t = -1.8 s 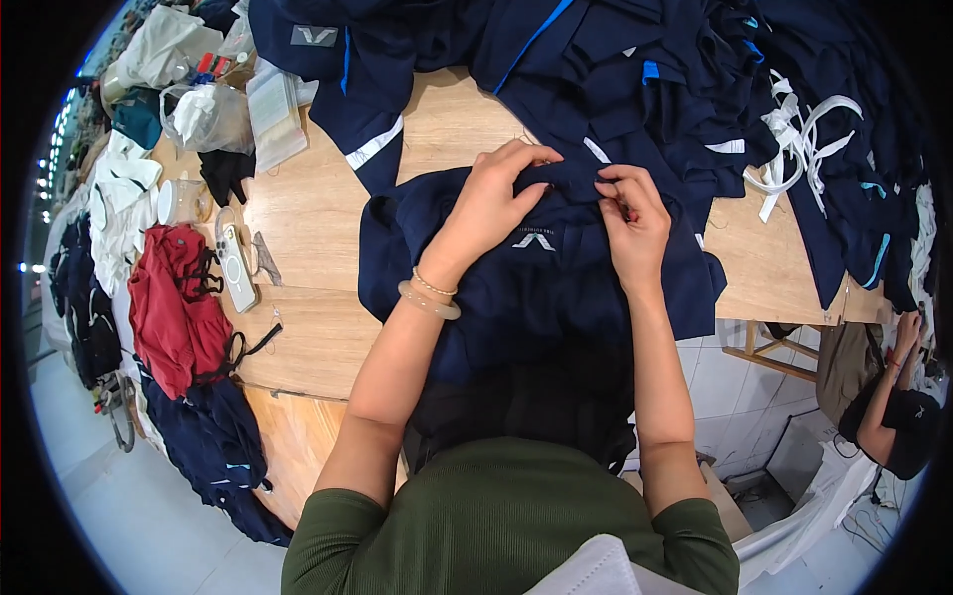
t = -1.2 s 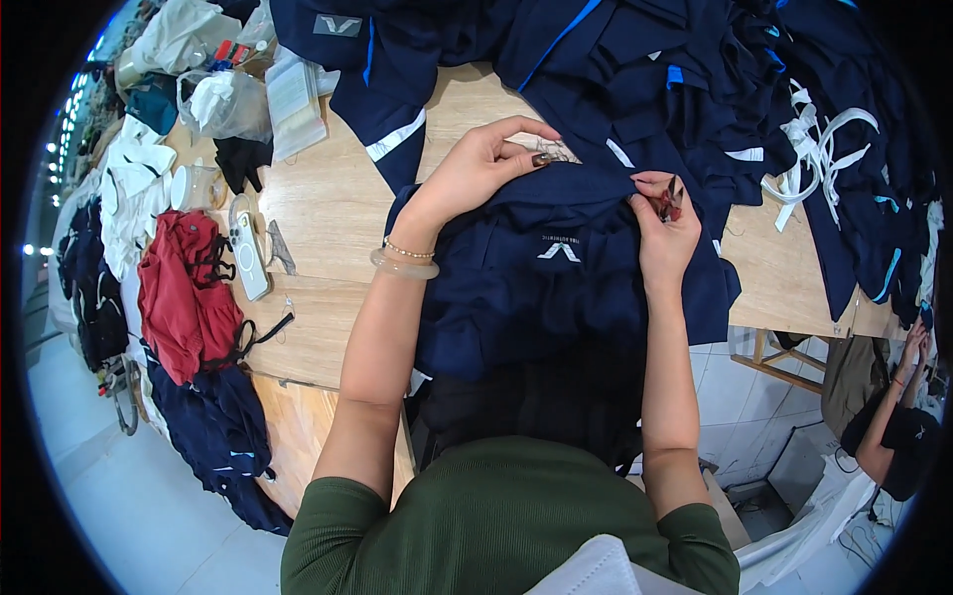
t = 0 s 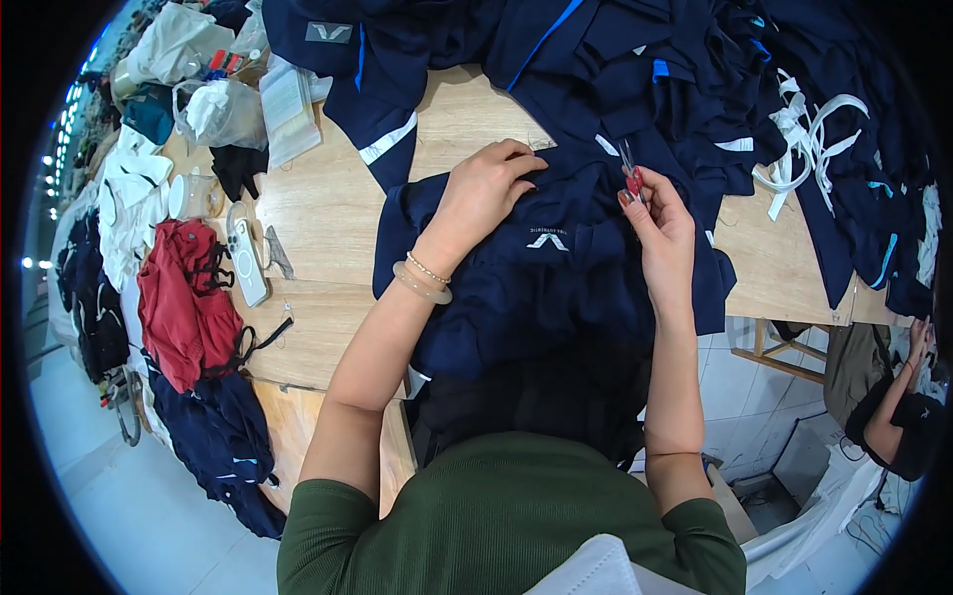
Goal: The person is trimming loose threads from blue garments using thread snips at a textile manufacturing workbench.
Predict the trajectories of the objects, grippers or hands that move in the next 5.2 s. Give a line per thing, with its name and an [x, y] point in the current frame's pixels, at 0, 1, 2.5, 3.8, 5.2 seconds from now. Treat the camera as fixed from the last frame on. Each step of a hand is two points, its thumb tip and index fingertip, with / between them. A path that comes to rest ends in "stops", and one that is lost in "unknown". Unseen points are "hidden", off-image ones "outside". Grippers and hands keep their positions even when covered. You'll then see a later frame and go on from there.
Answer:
navy track pants with white logo: [551, 268] [550, 269] [545, 264] [533, 246] [548, 256]
red-handled thread snips: [631, 176] [581, 187] [712, 186] [690, 231] [728, 231]
left hand: [528, 186]/[539, 166] [520, 140]/[523, 140] [401, 211]/[408, 202] [639, 201]/[644, 198] [655, 265]/[663, 263]
right hand: [626, 195]/[628, 172] [580, 191]/[591, 191] [697, 191]/[687, 200] [701, 228]/[680, 237] [726, 230]/[713, 236]

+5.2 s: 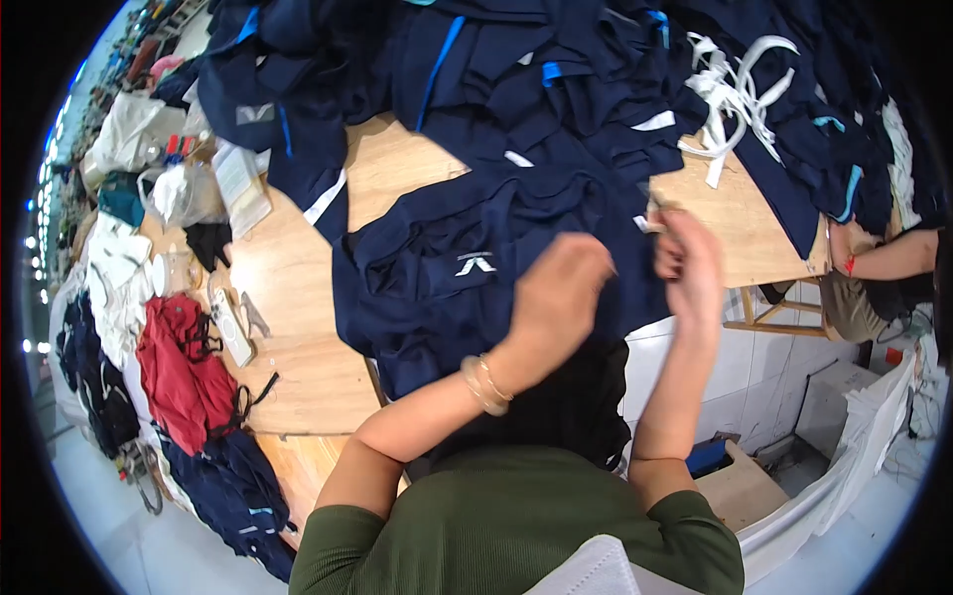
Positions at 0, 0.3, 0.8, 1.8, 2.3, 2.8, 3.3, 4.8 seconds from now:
navy track pants with white logo: [484, 271] [484, 271] [465, 285] [477, 303] [434, 304] stops
red-handled thread snips: [658, 211] [758, 225] [480, 227] [444, 247] [434, 234] [431, 230] [418, 240] [406, 248]
left hand: [584, 263]/[590, 260] [600, 389]/[587, 373] [372, 288]/[366, 277] [376, 287]/[381, 286] [405, 288]/[413, 280] [394, 280]/[410, 261] [406, 305]/[421, 291] [398, 278]/[403, 270]
right hand: [655, 211]/[644, 220] [760, 222]/[745, 204] [459, 244]/[460, 243] [450, 253]/[446, 255] [433, 247]/[441, 236] [434, 235]/[442, 228] [412, 256]/[411, 243] [414, 254]/[420, 261]

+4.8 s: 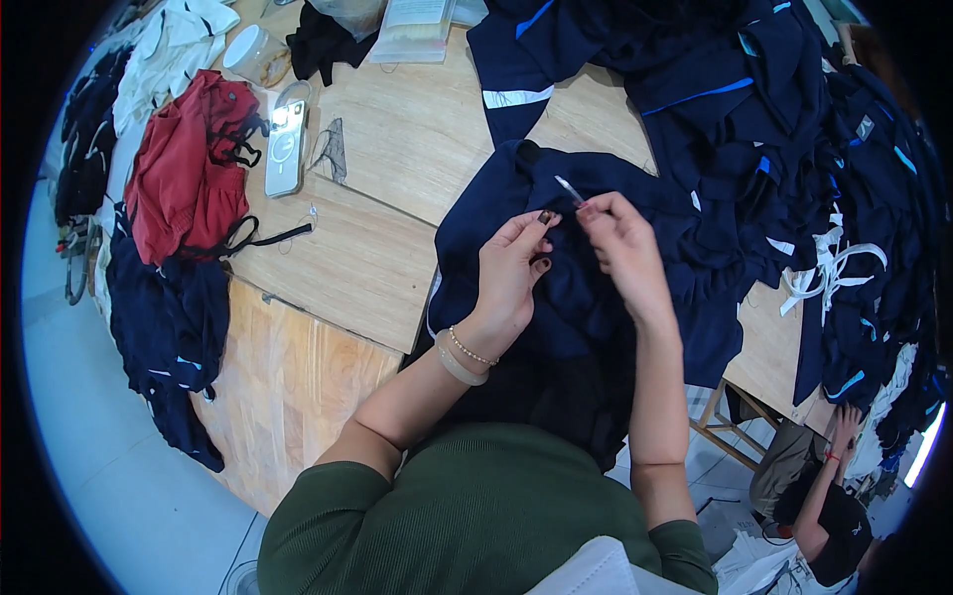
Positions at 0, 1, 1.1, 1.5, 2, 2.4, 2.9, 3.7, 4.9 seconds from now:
navy track pants with white logo: [581, 271] [581, 271] [581, 271] [581, 271] [619, 274] [606, 266] [605, 268] [611, 272] [608, 255]
red-handled thread snips: [581, 201] [566, 218] [563, 217] [688, 181] [749, 274] [758, 282] [753, 276] [748, 281] [740, 263]
left hand: [543, 219]/[550, 214] [549, 235]/[553, 229] [549, 235]/[553, 229] [566, 330]/[564, 334] [597, 193]/[606, 170] [580, 165]/[591, 146] [576, 139]/[576, 128] [496, 157]/[499, 165] [491, 116]/[489, 103]
right hand: [589, 213]/[582, 220] [577, 217]/[590, 223] [575, 215]/[588, 220] [704, 196]/[688, 198] [748, 274]/[753, 265] [737, 270]/[739, 261] [729, 265]/[730, 258] [733, 274]/[722, 277] [747, 250]/[741, 241]

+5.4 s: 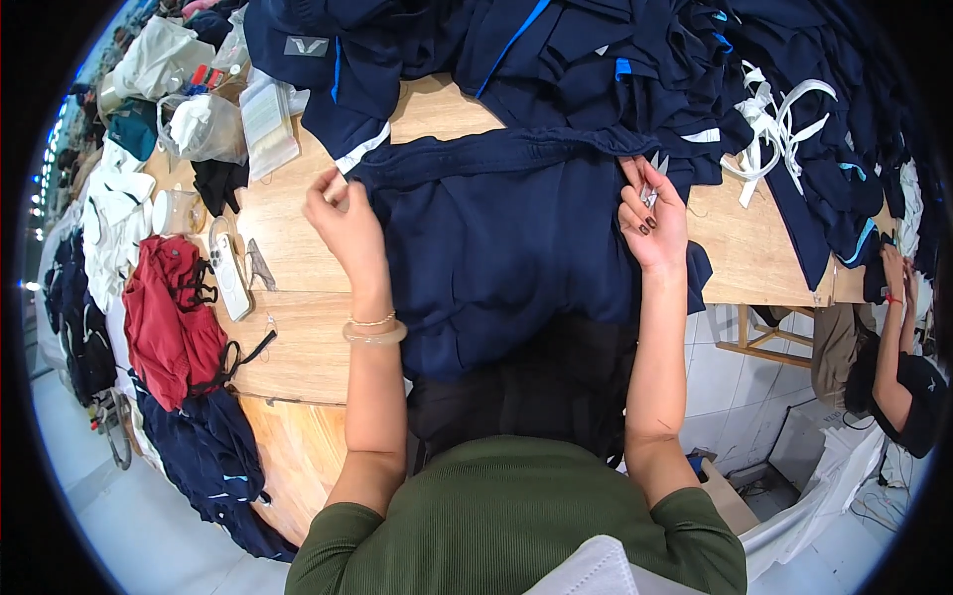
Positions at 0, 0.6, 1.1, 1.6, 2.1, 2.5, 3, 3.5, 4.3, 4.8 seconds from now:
navy track pants with white logo: [506, 245] [523, 242] [511, 244] [522, 269] [509, 243] [509, 262] [511, 255] [485, 253] stops
red-handled thread snips: [652, 183] [648, 184] [636, 196] [647, 199] [685, 181] [716, 192] [662, 193] [646, 189] [669, 285] [623, 247]
left hand: [355, 180]/[345, 171] [494, 147]/[501, 147] [360, 178]/[390, 175] [383, 219]/[399, 210] [329, 168]/[342, 142] [290, 205]/[300, 186] [364, 191]/[365, 176] [600, 220]/[582, 207] [590, 226]/[590, 224] [589, 238]/[589, 235]
right hand: [653, 169]/[638, 155] [647, 168]/[635, 162] [646, 156]/[641, 163] [642, 196]/[611, 194] [671, 191]/[652, 174] [695, 194]/[681, 183] [649, 187]/[627, 176] [624, 181]/[608, 175] [671, 262]/[645, 247] [632, 248]/[660, 259]

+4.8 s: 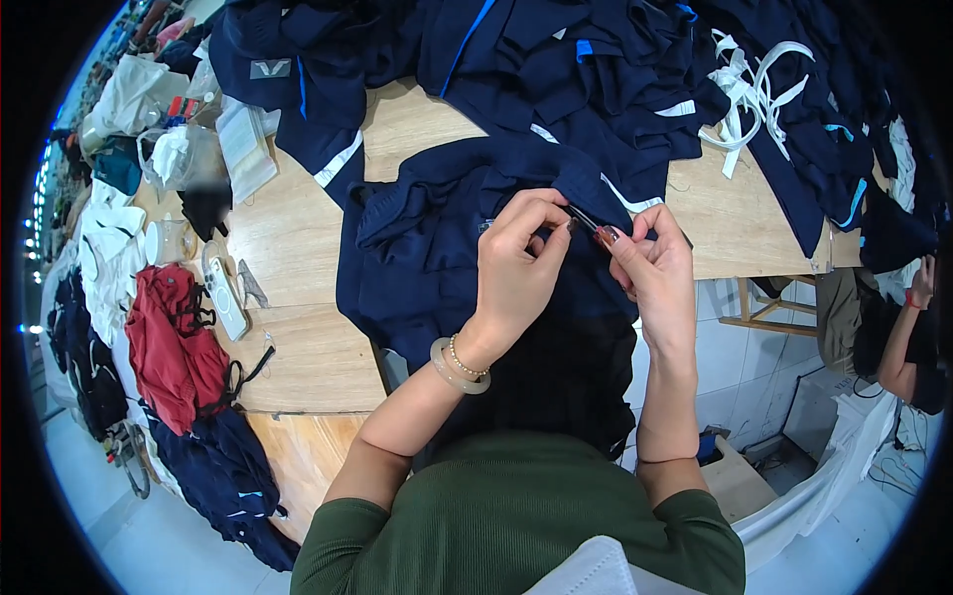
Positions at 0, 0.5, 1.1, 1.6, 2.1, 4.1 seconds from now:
navy track pants with white logo: [462, 250] [465, 248] [496, 248] [500, 252] [483, 235] [500, 251]
red-handled thread snips: [599, 231] [604, 228] [663, 181] [633, 159] [739, 194] [631, 248]
left hand: [564, 224]/[564, 222] [563, 226]/[562, 223] [313, 219]/[327, 217] [384, 228]/[383, 208] [269, 237]/[257, 244] [441, 231]/[462, 217]
right hand: [608, 231]/[639, 239] [609, 223]/[640, 235] [663, 152]/[655, 166] [612, 167]/[606, 161] [722, 179]/[730, 187] [603, 216]/[610, 214]

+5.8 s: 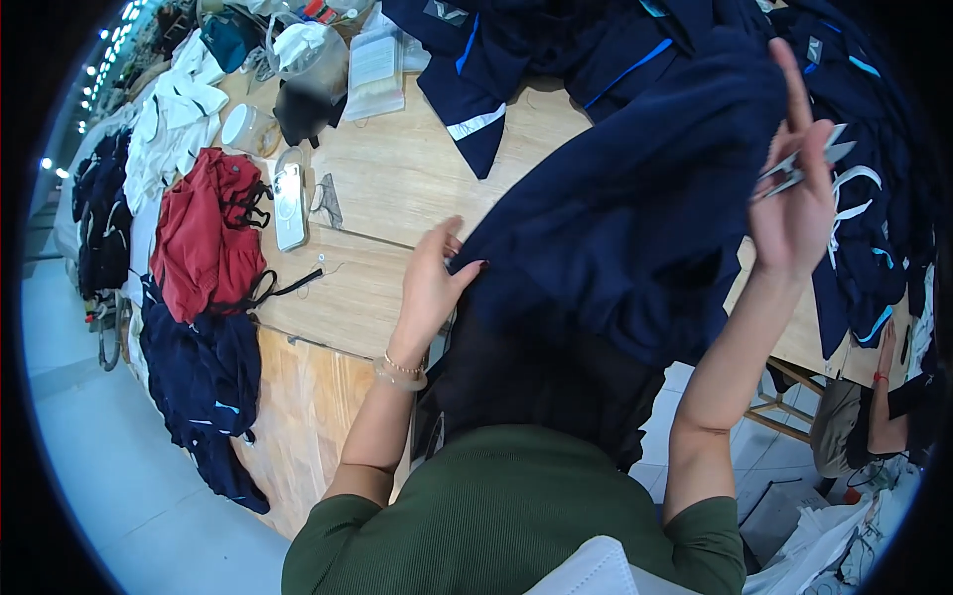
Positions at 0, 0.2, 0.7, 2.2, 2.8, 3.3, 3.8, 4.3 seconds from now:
navy track pants with white logo: [633, 216] [708, 206] [577, 104] [613, 199] [610, 196] stops
red-handled thread snips: [801, 164] [920, 171] hidden [756, 269] [751, 271] [743, 268] [751, 262] [738, 270]
left hand: [481, 255]/[471, 230] [506, 252]/[502, 241] [140, 210]/[155, 175] [683, 236]/[709, 226] [673, 240]/[696, 230] [674, 247]/[698, 242] [672, 236]/[688, 230] [679, 229]/[693, 223]
right hand: [843, 147]/[794, 80] [904, 159]/[884, 98] unknown

